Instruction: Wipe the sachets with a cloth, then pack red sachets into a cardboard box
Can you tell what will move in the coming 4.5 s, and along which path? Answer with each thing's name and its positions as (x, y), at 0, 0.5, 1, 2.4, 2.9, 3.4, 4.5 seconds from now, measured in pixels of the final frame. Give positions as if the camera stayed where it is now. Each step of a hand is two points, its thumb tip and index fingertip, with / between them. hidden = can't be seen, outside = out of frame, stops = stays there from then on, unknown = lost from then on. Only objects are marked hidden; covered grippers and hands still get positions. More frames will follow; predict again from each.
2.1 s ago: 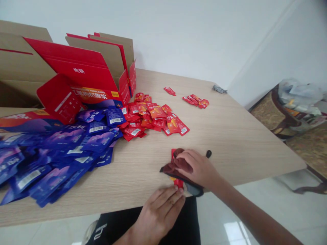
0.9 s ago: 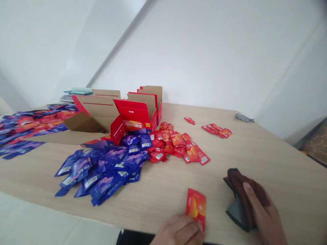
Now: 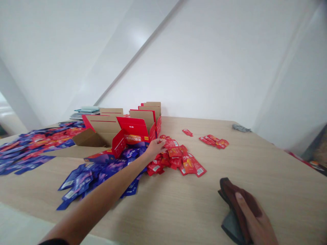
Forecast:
brown and grey cloth: (236, 211) (237, 212) (237, 212) hidden hidden outside (229, 193)
red sachet: (222, 144) (222, 144) (222, 144) (222, 144) (226, 146) (227, 194) (215, 217)
left hand: (168, 140)/(168, 140) (166, 151)/(165, 151) (161, 157)/(164, 158) (232, 157)/(232, 150) (234, 160)/(231, 155) (234, 230)/(233, 218) outside

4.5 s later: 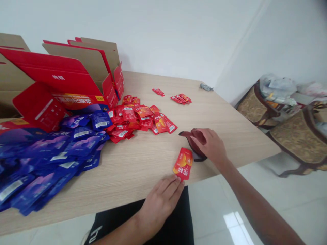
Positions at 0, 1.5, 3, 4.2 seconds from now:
brown and grey cloth: (195, 144) (210, 147) (166, 148) (189, 159)
red sachet: (183, 164) (175, 177) (157, 165) (156, 165)
left hand: (178, 195)/(185, 184) (170, 163)/(171, 161) (161, 196)/(166, 188) (162, 191)/(165, 177)
right hand: (193, 139)/(195, 134) (215, 140)/(216, 136) (164, 142)/(165, 136) (190, 147)/(192, 143)

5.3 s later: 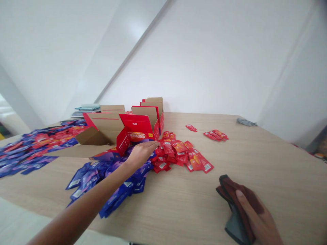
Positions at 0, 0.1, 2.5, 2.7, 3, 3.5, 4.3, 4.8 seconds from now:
brown and grey cloth: (238, 208) (237, 208) hidden hidden hidden hidden (229, 203) (228, 226)
red sachet: (209, 136) (209, 136) (210, 133) (210, 134) (222, 149) (227, 203) (226, 214) (226, 205)
left hand: (153, 149)/(160, 146) (153, 150)/(160, 147) (220, 141)/(218, 136) (221, 143)/(218, 138) (229, 160)/(225, 155) (230, 233)/(230, 215) outside outside

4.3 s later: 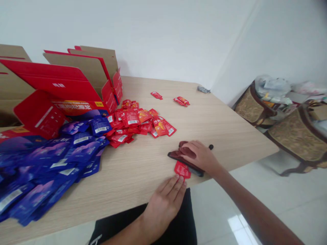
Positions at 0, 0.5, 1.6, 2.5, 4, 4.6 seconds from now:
brown and grey cloth: (185, 158) (183, 175) (198, 139) (208, 147) (207, 150) (207, 151)
red sachet: (183, 167) (184, 162) (184, 165) (183, 178) hidden hidden
left hand: (182, 197)/(187, 185) (182, 196)/(186, 187) (183, 198)/(188, 186) (182, 193)/(184, 186) (85, 133)/(98, 123) (132, 119)/(137, 118)
right hand: (183, 155)/(183, 149) (182, 170)/(182, 163) (197, 133)/(201, 130) (212, 139)/(213, 137) (210, 140)/(210, 139) (209, 140)/(209, 138)

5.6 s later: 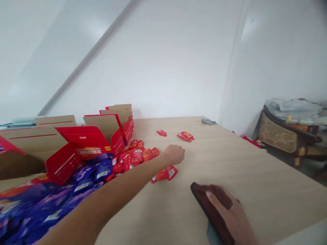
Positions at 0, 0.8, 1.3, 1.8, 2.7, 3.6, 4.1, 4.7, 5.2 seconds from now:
brown and grey cloth: (214, 211) (226, 214) (234, 215) (212, 210) outside (218, 193) (217, 195) (215, 198) (169, 235)
red sachet: (184, 137) (187, 141) (189, 198) (183, 230) (178, 217) (174, 243) (161, 224) (157, 224) (151, 242)
left hand: (185, 157)/(182, 153) (196, 152)/(195, 147) (199, 241)/(196, 221) outside outside outside (160, 203)/(162, 192) outside outside

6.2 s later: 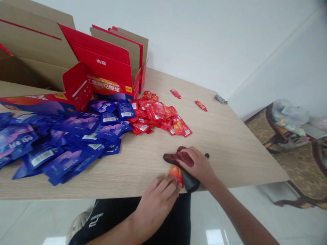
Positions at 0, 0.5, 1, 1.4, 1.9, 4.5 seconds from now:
brown and grey cloth: (183, 167) (208, 154) (210, 161) (210, 162) (208, 162) hidden
red sachet: (176, 174) (178, 168) (177, 182) hidden hidden hidden
red sachet: (176, 94) (176, 94) (176, 94) (176, 94) (176, 94) (198, 117)
left hand: (177, 196)/(181, 187) (179, 195)/(182, 179) (171, 198)/(179, 187) (149, 114)/(160, 109) (172, 118)/(170, 116) (198, 117)/(198, 114)
right hand: (178, 162)/(179, 155) (212, 145)/(214, 143) (216, 152)/(215, 149) (216, 152)/(214, 149) (215, 152)/(213, 148) unknown

